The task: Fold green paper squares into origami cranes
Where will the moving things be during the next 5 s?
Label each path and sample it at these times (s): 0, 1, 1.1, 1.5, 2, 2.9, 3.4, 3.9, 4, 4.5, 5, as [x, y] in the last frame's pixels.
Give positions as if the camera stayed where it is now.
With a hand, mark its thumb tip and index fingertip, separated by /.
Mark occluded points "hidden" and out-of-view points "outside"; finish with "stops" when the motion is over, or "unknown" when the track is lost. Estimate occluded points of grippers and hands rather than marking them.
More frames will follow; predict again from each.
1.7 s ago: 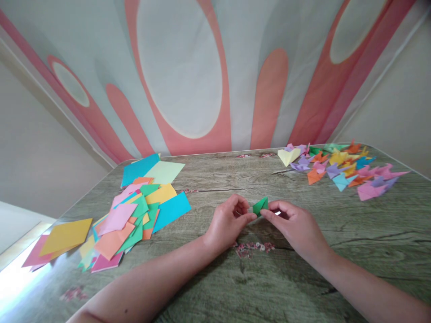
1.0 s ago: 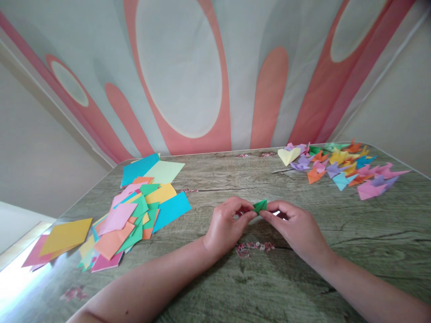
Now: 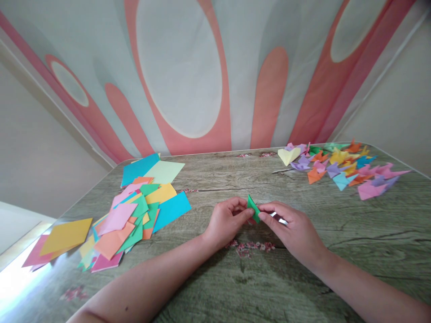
green origami crane: [254, 208] [255, 205] [255, 205] [255, 207] [255, 209] [256, 211] [260, 215] [254, 211] [253, 215] [257, 219] [260, 217]
left hand: [258, 212]/[254, 212] [261, 213]/[257, 213] [260, 212]/[257, 212] [253, 213]/[257, 214] [254, 215]/[259, 217] [258, 217]/[256, 220] [263, 225]/[260, 227] [259, 213]/[253, 214] [259, 215]/[254, 216] [263, 223]/[254, 230] [267, 226]/[257, 230]
right hand: [262, 215]/[257, 213] [261, 216]/[259, 212] [261, 216]/[260, 209] [263, 213]/[262, 214] [261, 214]/[261, 216] [260, 215]/[260, 221] [261, 211]/[262, 216] [255, 220]/[259, 224] [257, 218]/[259, 219] [258, 218]/[260, 222] [256, 219]/[256, 220]

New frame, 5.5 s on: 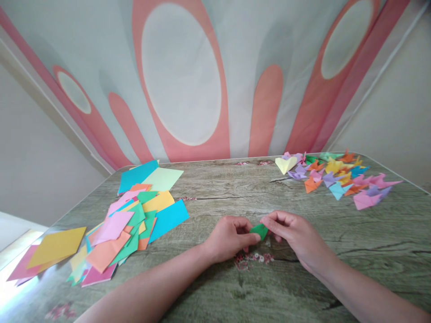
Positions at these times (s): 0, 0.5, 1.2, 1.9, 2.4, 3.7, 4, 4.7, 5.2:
green origami crane: [259, 231] [259, 229] [258, 227] [264, 220] [255, 227] [255, 236] [254, 234] [253, 235] [249, 227]
left hand: [262, 239]/[253, 243] [261, 237]/[252, 243] [255, 233]/[246, 238] [256, 232]/[252, 237] [256, 232]/[255, 221] [256, 234]/[252, 238] [255, 233]/[251, 237] [257, 232]/[251, 237] [254, 222]/[246, 227]
right hand: [262, 219]/[262, 230] [259, 228]/[260, 234] [267, 214]/[259, 216] [266, 216]/[271, 229] [258, 228]/[265, 238] [258, 229]/[261, 235] [259, 227]/[263, 235] [259, 228]/[261, 232] [262, 226]/[263, 229]

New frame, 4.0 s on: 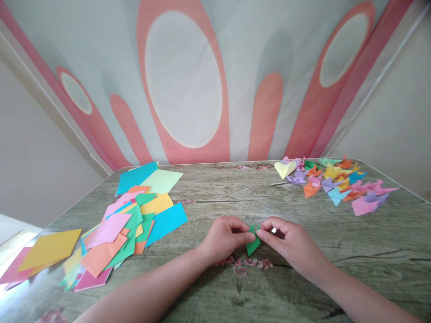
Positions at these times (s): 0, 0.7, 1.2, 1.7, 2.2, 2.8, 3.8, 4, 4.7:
green origami crane: [254, 240] [252, 240] [249, 232] [251, 234] [253, 238] [251, 235] [250, 231] [251, 233] [252, 240]
left hand: [255, 238]/[251, 242] [257, 237]/[250, 242] [253, 227]/[245, 232] [257, 229]/[248, 234] [255, 235]/[251, 240] [251, 232]/[246, 238] [258, 231]/[258, 235] [255, 232]/[251, 228] [260, 238]/[253, 240]
right hand: [259, 232]/[262, 240] [259, 233]/[261, 238] [262, 231]/[263, 235] [260, 234]/[260, 236] [259, 238]/[266, 247] [256, 235]/[261, 245] [262, 231]/[258, 232] [258, 233]/[259, 238] [261, 228]/[257, 227]

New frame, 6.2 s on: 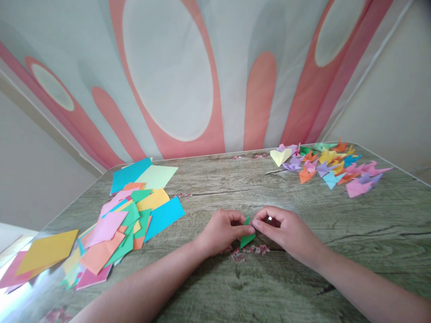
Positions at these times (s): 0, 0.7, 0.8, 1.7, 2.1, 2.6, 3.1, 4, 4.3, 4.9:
green origami crane: [247, 234] [248, 232] [248, 231] [249, 226] [249, 226] [249, 226] [247, 225] [248, 231] [247, 231] [244, 230]
left hand: [256, 231]/[246, 236] [252, 228]/[245, 235] [253, 226]/[246, 233] [251, 221]/[247, 228] [250, 222]/[242, 229] [251, 221]/[242, 228] [256, 223]/[248, 224] [257, 227]/[247, 232] [258, 227]/[249, 232] [256, 224]/[250, 228]
right hand: [255, 223]/[256, 229] [255, 223]/[257, 229] [256, 222]/[258, 228] [255, 226]/[260, 231] [256, 226]/[263, 233] [255, 225]/[262, 233] [252, 226]/[260, 234] [256, 222]/[251, 219] [258, 224]/[255, 224] [258, 224]/[259, 226]

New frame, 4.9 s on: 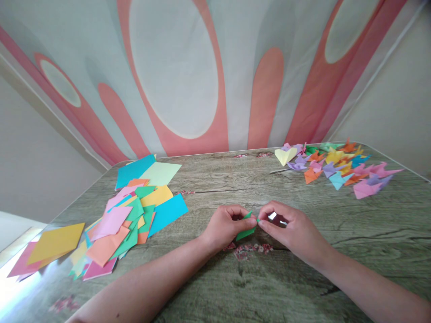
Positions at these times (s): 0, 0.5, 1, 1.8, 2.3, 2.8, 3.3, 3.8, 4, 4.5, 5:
left hand: [259, 222]/[253, 226] [261, 220]/[254, 222] [261, 221]/[255, 222] [258, 219]/[256, 220] [260, 221]/[256, 223] [257, 216]/[251, 220] [260, 216]/[252, 222] [259, 213]/[251, 222] [260, 214]/[250, 223] [260, 217]/[255, 222] [259, 218]/[255, 223]

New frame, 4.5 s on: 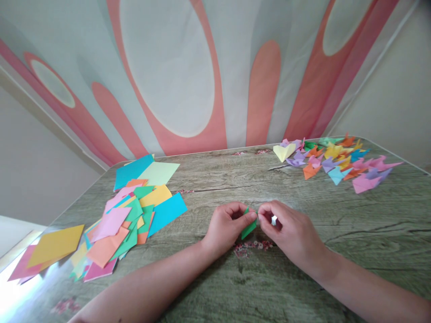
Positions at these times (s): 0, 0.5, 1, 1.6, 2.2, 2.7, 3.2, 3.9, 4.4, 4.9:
green origami crane: [249, 224] [248, 226] [247, 224] [251, 216] [250, 218] [250, 221] [251, 218] [251, 212] [253, 211] [253, 208]
left hand: [259, 215]/[253, 219] [258, 215]/[254, 220] [258, 214]/[252, 219] [260, 215]/[255, 217] [257, 216]/[250, 221] [257, 218]/[250, 223] [256, 215]/[247, 220] [253, 212]/[247, 219] [253, 211]/[240, 207] [250, 209]/[251, 204]
right hand: [263, 216]/[263, 221] [260, 218]/[261, 222] [259, 216]/[260, 223] [262, 212]/[262, 217] [260, 210]/[260, 218] [259, 212]/[260, 219] [257, 213]/[258, 218] [258, 213]/[259, 218] [257, 210]/[263, 214] [260, 211]/[254, 205]

